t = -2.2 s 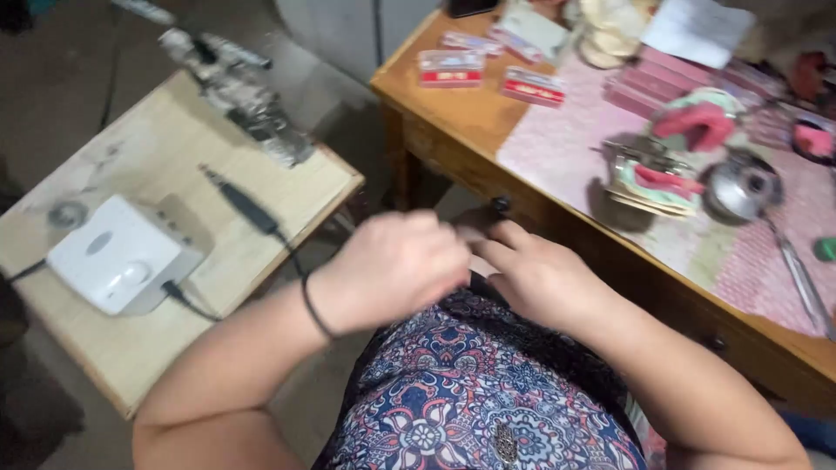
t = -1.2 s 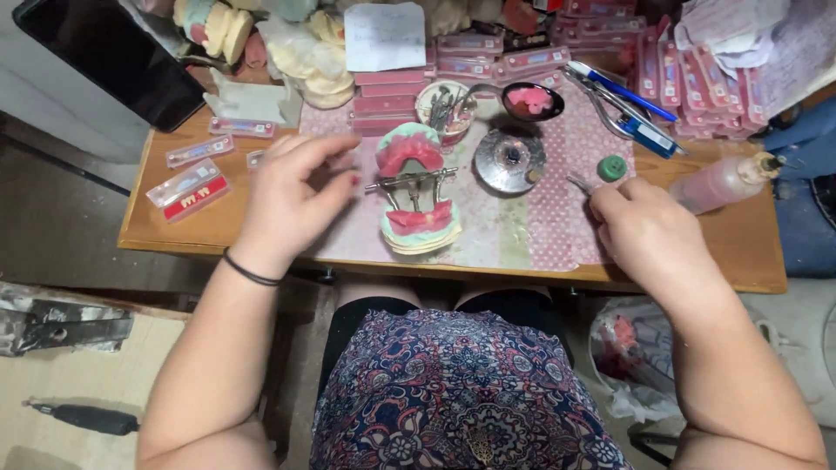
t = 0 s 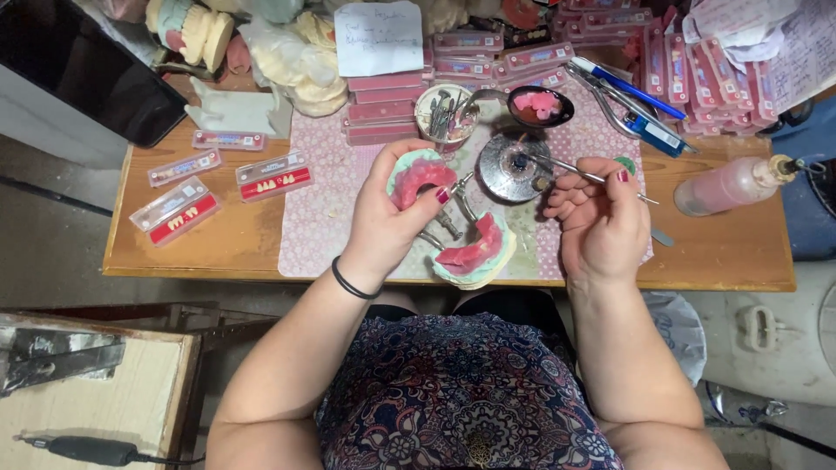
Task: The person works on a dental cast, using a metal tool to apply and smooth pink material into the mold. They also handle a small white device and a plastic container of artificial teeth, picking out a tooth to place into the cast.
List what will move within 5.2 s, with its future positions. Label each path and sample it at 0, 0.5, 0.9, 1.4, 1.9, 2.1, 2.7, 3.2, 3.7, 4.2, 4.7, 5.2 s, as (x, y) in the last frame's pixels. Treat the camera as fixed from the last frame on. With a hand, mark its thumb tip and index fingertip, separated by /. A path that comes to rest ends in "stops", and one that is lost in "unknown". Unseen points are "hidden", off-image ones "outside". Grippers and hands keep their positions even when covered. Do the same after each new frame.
metal wax spatula: (588, 176) (602, 144) (591, 145) (437, 223) (476, 230) (598, 151) (595, 154) (449, 237) (454, 249) (586, 176) (615, 156) (641, 176)
left hand: (446, 193)/(425, 147) (442, 206)/(426, 153) (430, 210)/(427, 159) stops
right hand: (623, 173)/(586, 166) (630, 142)/(604, 139) (628, 152)/(612, 148) (498, 245)/(484, 226) (522, 260)/(511, 234) (634, 153)/(627, 148) (628, 154)/(614, 149) (492, 258)/(479, 238) (496, 269)/(485, 244) (618, 183)/(615, 164) (635, 161)/(629, 153) (649, 174)/(636, 165)

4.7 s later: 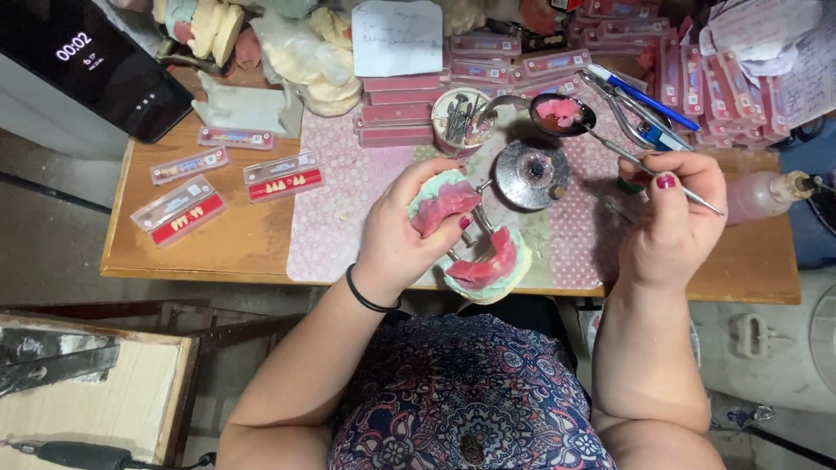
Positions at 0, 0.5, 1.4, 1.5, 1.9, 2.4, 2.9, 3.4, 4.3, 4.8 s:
dental cast with pink wax on articulator: (468, 235) (468, 234) (464, 229) (463, 229) (464, 228) (459, 225) (459, 225) (459, 225) (459, 226) (462, 251)
metal wax spatula: (649, 171) (672, 191) (664, 163) (657, 165) (681, 168) (603, 206) (603, 211) stops
small artificial tooth: hidden hidden hidden hidden hidden hidden hidden (476, 279) (519, 201) (481, 258)
left hand: (455, 220)/(453, 165) (456, 217)/(460, 165) (466, 225)/(492, 170) (466, 224)/(491, 164) (473, 230)/(477, 158) (314, 170)/(313, 175) (342, 221)/(341, 212) (395, 240)/(405, 235) (480, 232)/(479, 142) (488, 253)/(487, 189)
right hand: (662, 175)/(655, 166) (676, 189)/(661, 178) (676, 163)/(659, 150) (667, 167)/(655, 155) (689, 175)/(676, 159) (611, 214)/(601, 206) (628, 222)/(614, 216) (485, 286)/(485, 283) (523, 201)/(538, 190) (470, 265)/(481, 266)

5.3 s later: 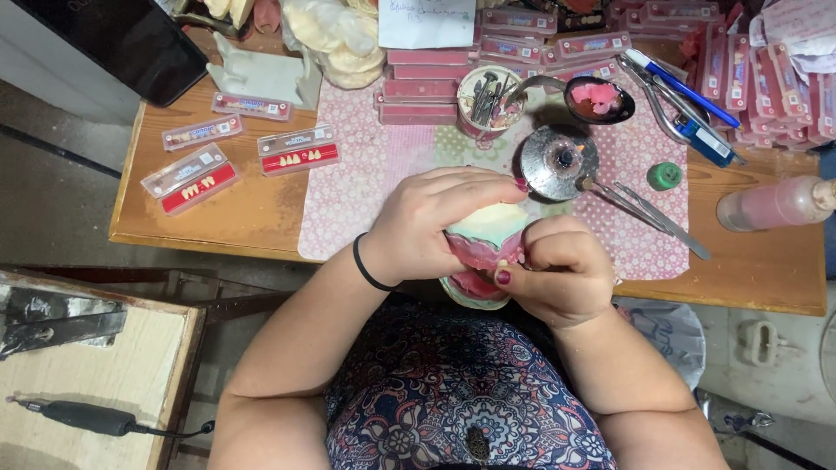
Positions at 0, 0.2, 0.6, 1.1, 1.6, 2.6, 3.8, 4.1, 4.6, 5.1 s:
right hand: (492, 263)/(500, 264) (494, 264)/(499, 266) (500, 268)/(504, 268) (503, 259)/(515, 259) (499, 260)/(511, 260) (509, 261)/(510, 261) (516, 258)/(516, 262) (514, 255)/(511, 263) (510, 255)/(504, 263) (505, 263)/(513, 262)

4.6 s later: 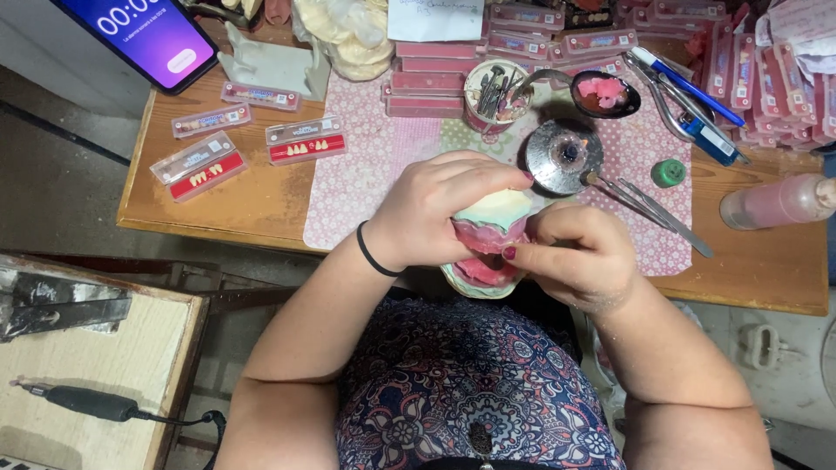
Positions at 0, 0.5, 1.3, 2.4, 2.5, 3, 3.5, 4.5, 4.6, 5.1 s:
dental cast with pink wax on articulator: (489, 242) (488, 241) (485, 242) (487, 224) (488, 227) (491, 229) (497, 224) stops
small artificial tooth: (508, 244) (510, 246) (505, 246) (507, 207) (506, 217) (507, 239) (519, 230) (520, 238) stops
left hand: (522, 239)/(529, 182) (520, 243)/(525, 183) (519, 243)/(525, 181) (500, 215)/(522, 160) (499, 225)/(521, 167) (497, 248)/(520, 192) (479, 324)/(532, 183) (520, 273)/(539, 194) stops
right hand: (514, 244)/(508, 252) (509, 252)/(517, 251) (511, 255)/(514, 251) (484, 291)/(533, 190) (480, 291)/(528, 198) (482, 289)/(523, 217) (502, 288)/(534, 212) (506, 294)/(531, 233) stops

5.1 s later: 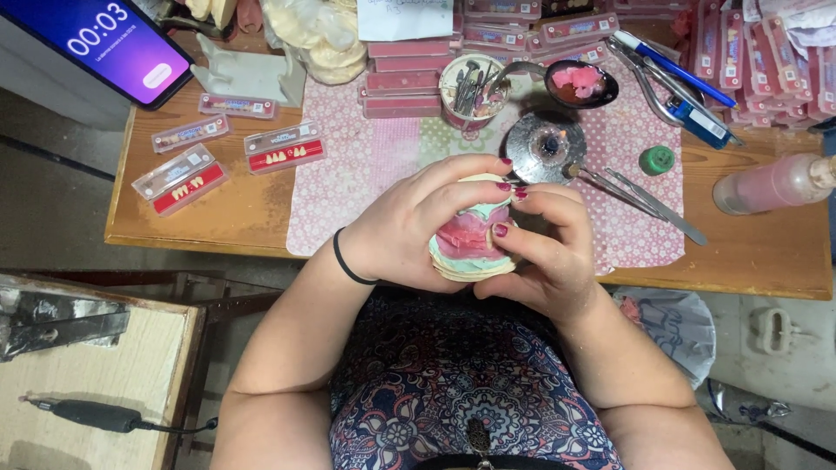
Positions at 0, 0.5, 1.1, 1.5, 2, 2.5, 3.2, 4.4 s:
small artificial tooth: (490, 238) (491, 238) (489, 237) (488, 237) (489, 236) (488, 236) (483, 236) (486, 195)
left hand: (495, 277)/(504, 194) (497, 275)/(505, 195) (496, 273)/(503, 193) (495, 277)/(502, 192) (496, 280)/(502, 192) (497, 283)/(503, 192) (449, 256)/(501, 192) (486, 221)/(490, 155)
right hand: (483, 295)/(501, 233) (481, 297)/(515, 224) (482, 295)/(502, 227) (483, 295)/(500, 229) (484, 294)/(503, 227) (483, 295)/(503, 230) (482, 290)/(507, 247) (584, 211)/(614, 204)

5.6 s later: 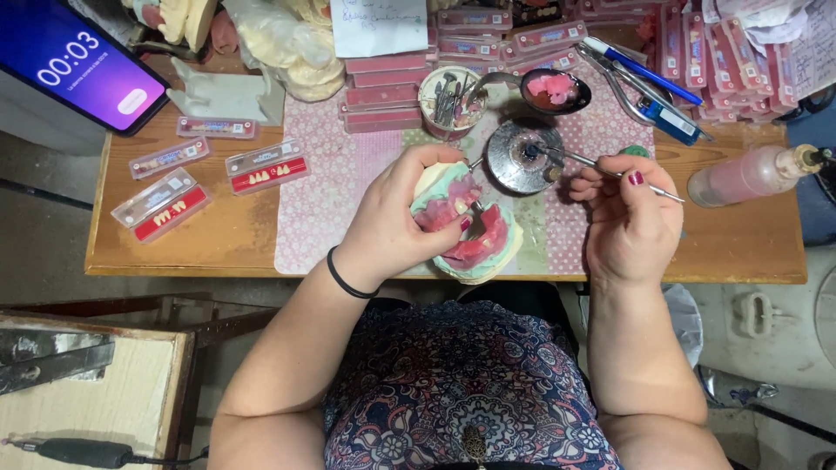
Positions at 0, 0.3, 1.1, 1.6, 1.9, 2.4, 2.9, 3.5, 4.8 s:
metal wax spatula: (609, 171) (605, 171) (629, 145) (581, 207) (543, 235) (545, 239) (541, 245) (544, 235) (613, 179)
left hand: (460, 222)/(454, 159) (456, 220)/(455, 155) (456, 231)/(454, 160) (458, 230)/(455, 160) (457, 229)/(457, 161) (457, 228)/(457, 161) (455, 230)/(455, 161) (455, 227)/(454, 158) (436, 212)/(466, 149)
right hand: (627, 176)/(606, 167) (624, 175)/(603, 166) (646, 148)/(638, 141) (600, 204)/(584, 199) (575, 243)/(560, 232) (577, 249)/(565, 235) (570, 258)/(553, 240) (570, 246)/(556, 229) (623, 172)/(600, 161)

